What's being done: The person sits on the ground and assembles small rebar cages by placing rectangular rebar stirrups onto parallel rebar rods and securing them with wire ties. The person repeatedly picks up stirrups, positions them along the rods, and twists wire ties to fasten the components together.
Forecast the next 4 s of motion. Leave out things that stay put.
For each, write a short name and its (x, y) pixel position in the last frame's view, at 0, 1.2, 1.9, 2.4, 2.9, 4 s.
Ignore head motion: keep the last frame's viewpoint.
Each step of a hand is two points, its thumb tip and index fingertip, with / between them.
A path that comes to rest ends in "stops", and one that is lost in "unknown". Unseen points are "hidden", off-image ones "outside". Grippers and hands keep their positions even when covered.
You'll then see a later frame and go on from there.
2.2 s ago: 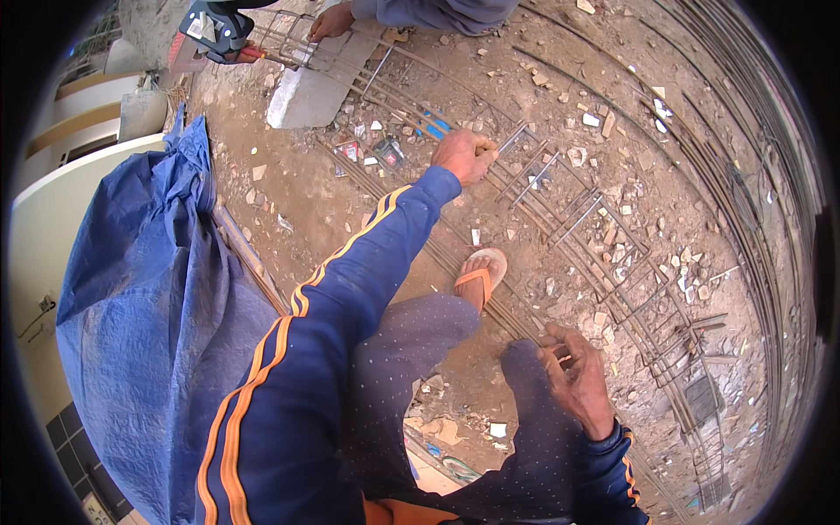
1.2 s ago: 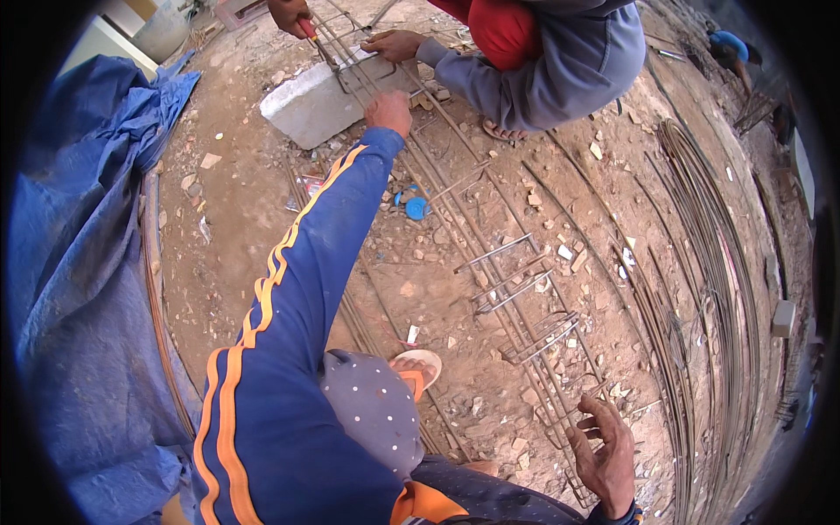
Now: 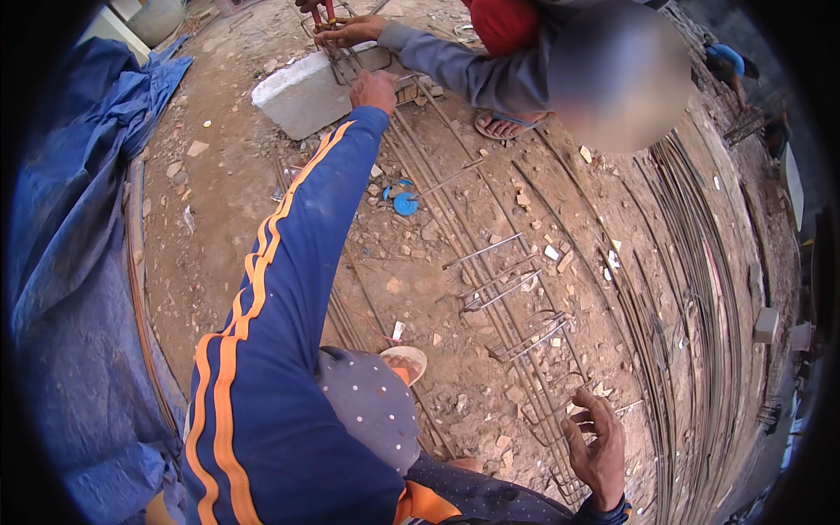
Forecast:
rectangular rebar stirrup: (453, 176) (427, 119) (418, 125) stops
rectangular rebar stirrup: (488, 248) (488, 248) (497, 246) (459, 174) (467, 181) (458, 186)
rectangular rebar stirrup: (499, 278) (499, 278) (499, 278) (499, 278) (499, 278) (507, 245)
left hand: (387, 88)/(393, 81) (423, 123)/(424, 119) (497, 228)/(490, 214) (463, 182)/(459, 178) (471, 188)/(466, 183) (498, 254)/(490, 245)
right hand: (566, 427)/(581, 396) (563, 424)/(579, 392) (561, 420)/(576, 389) (561, 423)/(575, 390) (559, 423)/(574, 391) (558, 442)/(578, 409)

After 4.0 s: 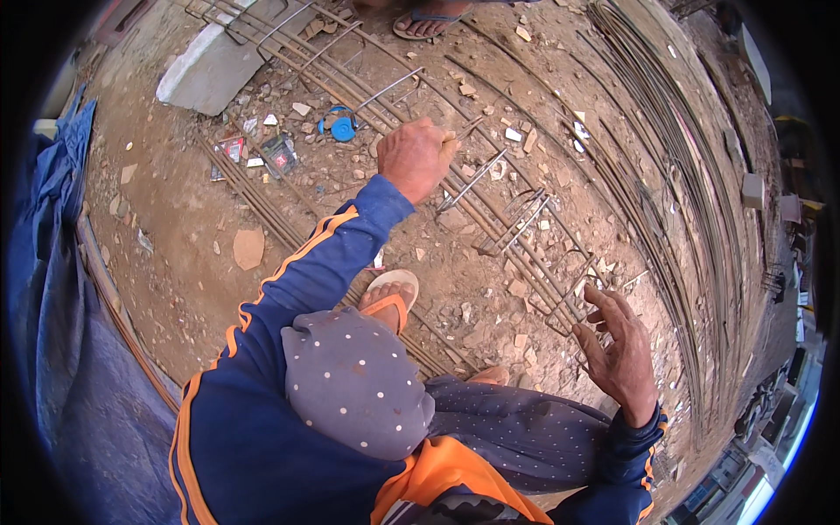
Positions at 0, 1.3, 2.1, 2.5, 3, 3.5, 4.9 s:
rectangular rebar stirrup: (286, 20) (292, 25) (272, 24) (274, 33) stops
rectangular rebar stirrup: (387, 89) (387, 89) (387, 89) (387, 89) (387, 89) (392, 86) (451, 143)
rectangular rebar stirrup: (462, 134) (452, 147) (452, 147) (452, 147) (452, 147) (452, 147) (511, 194)
left hand: (456, 145)/(444, 140) (278, 45)/(263, 43) (264, 38)/(245, 42) (443, 161)/(439, 146) (416, 124)/(409, 111) (371, 104)/(364, 98) (500, 243)/(501, 222)
right hand: (579, 331)/(590, 290) (579, 326)/(590, 288) (580, 331)/(592, 291) (578, 332)/(589, 294) (578, 333)/(588, 297) (572, 330)/(581, 292) (574, 297)/(582, 288)

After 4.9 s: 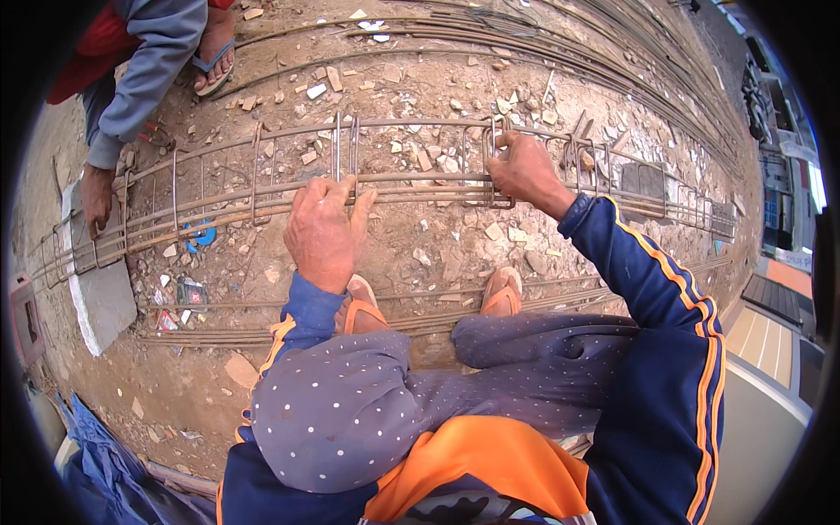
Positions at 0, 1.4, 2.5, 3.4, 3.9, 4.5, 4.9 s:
rectangular rebar stirrup: (354, 151) (354, 151) (354, 151) (354, 151) (369, 160) (439, 154) (460, 155)
rectangular rebar stirrup: hidden (575, 178) (575, 178) (596, 172) (638, 180) (685, 200) (685, 200)
rectangular rebar stirrup: hidden (575, 177) (575, 177) (575, 177) (575, 177) (582, 168) (629, 180)
rectangular rebar stirrup: (501, 157) (663, 196) (668, 196) (669, 200) hidden hidden hidden
left hand: (369, 196)/(353, 179) (381, 204)/(372, 169) (393, 212)/(386, 172) (396, 214)/(389, 170) (401, 209)/(396, 163) (455, 212)/(470, 171) (470, 211)/(486, 173)
right hand: (495, 163)/(498, 148) (653, 188)/(654, 181) (655, 188)/(661, 184) (575, 177)/(579, 166) (624, 184)/(628, 174) (578, 175)/(581, 160) (619, 178)/(630, 173)

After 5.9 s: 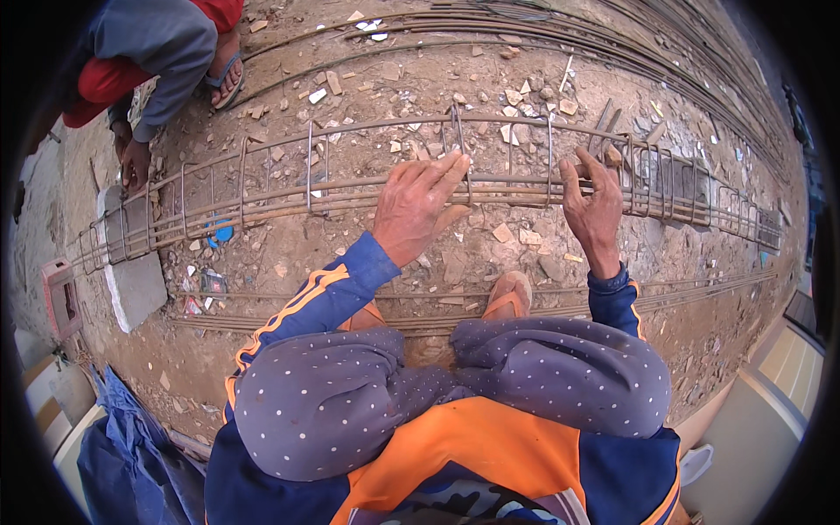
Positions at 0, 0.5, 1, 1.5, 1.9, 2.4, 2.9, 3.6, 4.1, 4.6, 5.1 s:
rectangular rebar stirrup: (310, 165) (310, 165) (335, 149) (348, 144) (347, 144) (346, 150) (338, 150) (339, 152) (341, 152) (488, 153) hidden
rectangular rebar stirrup: (549, 157) (549, 157) (549, 157) (549, 157) (607, 161) (567, 151) (563, 165) stops
rectangular rebar stirrup: (587, 164) (596, 156) (629, 174) (629, 174) (629, 174) (629, 174) (621, 164) (623, 176) (623, 176) (623, 176) hidden
rectangular rebar stirrup: (695, 193) (695, 193) (695, 193) (695, 193) (695, 193) (695, 193) (695, 193) (695, 193) (708, 207) (709, 192) (721, 193)
left hand: (460, 213)/(469, 159) (444, 211)/(446, 160) (334, 172)/(325, 156) (351, 163)/(340, 142) (348, 162)/(336, 143) (345, 161)/(331, 143) (338, 160)/(325, 144) (345, 164)/(333, 145) (350, 158)/(340, 131) (583, 268)/(587, 267) (506, 152)/(517, 132)
right hand: (569, 167)/(583, 147) (592, 167)/(598, 146) (493, 168)/(504, 149) (468, 171)/(470, 156) (603, 162)/(612, 151) (564, 157)/(573, 149) (618, 176)/(620, 165) (667, 187)/(667, 183) (690, 211)/(693, 207) (701, 199)/(703, 193) (700, 201)/(703, 193)

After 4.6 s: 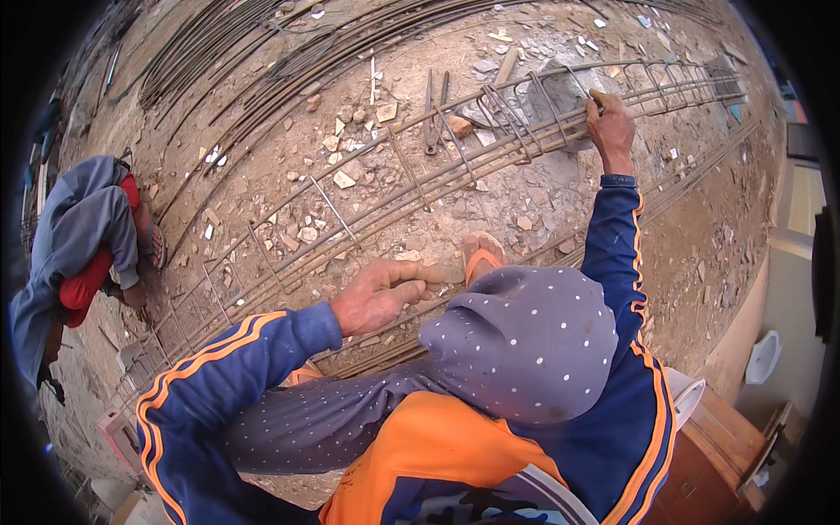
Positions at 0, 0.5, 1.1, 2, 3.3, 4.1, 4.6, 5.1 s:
long rebar rod cage: (339, 223) (366, 214) (370, 203) hidden (368, 208) (376, 219) (361, 221) (361, 221)
rectangular rebar stirrup: (584, 92) (585, 89) (621, 87) (634, 89) (636, 88) hidden hidden hidden
dark metal pliers: (434, 110) (434, 110) (434, 110) (434, 110) (434, 110) (434, 110) (438, 120) (393, 80)
left hand: (420, 286)/(436, 278) (335, 206)/(341, 179) (313, 192)/(329, 149) unknown
right hand: (595, 103)/(596, 93) (592, 107)/(589, 95) (625, 103)/(623, 93) (634, 100)/(637, 94) (542, 136)/(540, 121) (459, 78)/(444, 70) (444, 108)/(428, 104) (413, 74)/(398, 62)

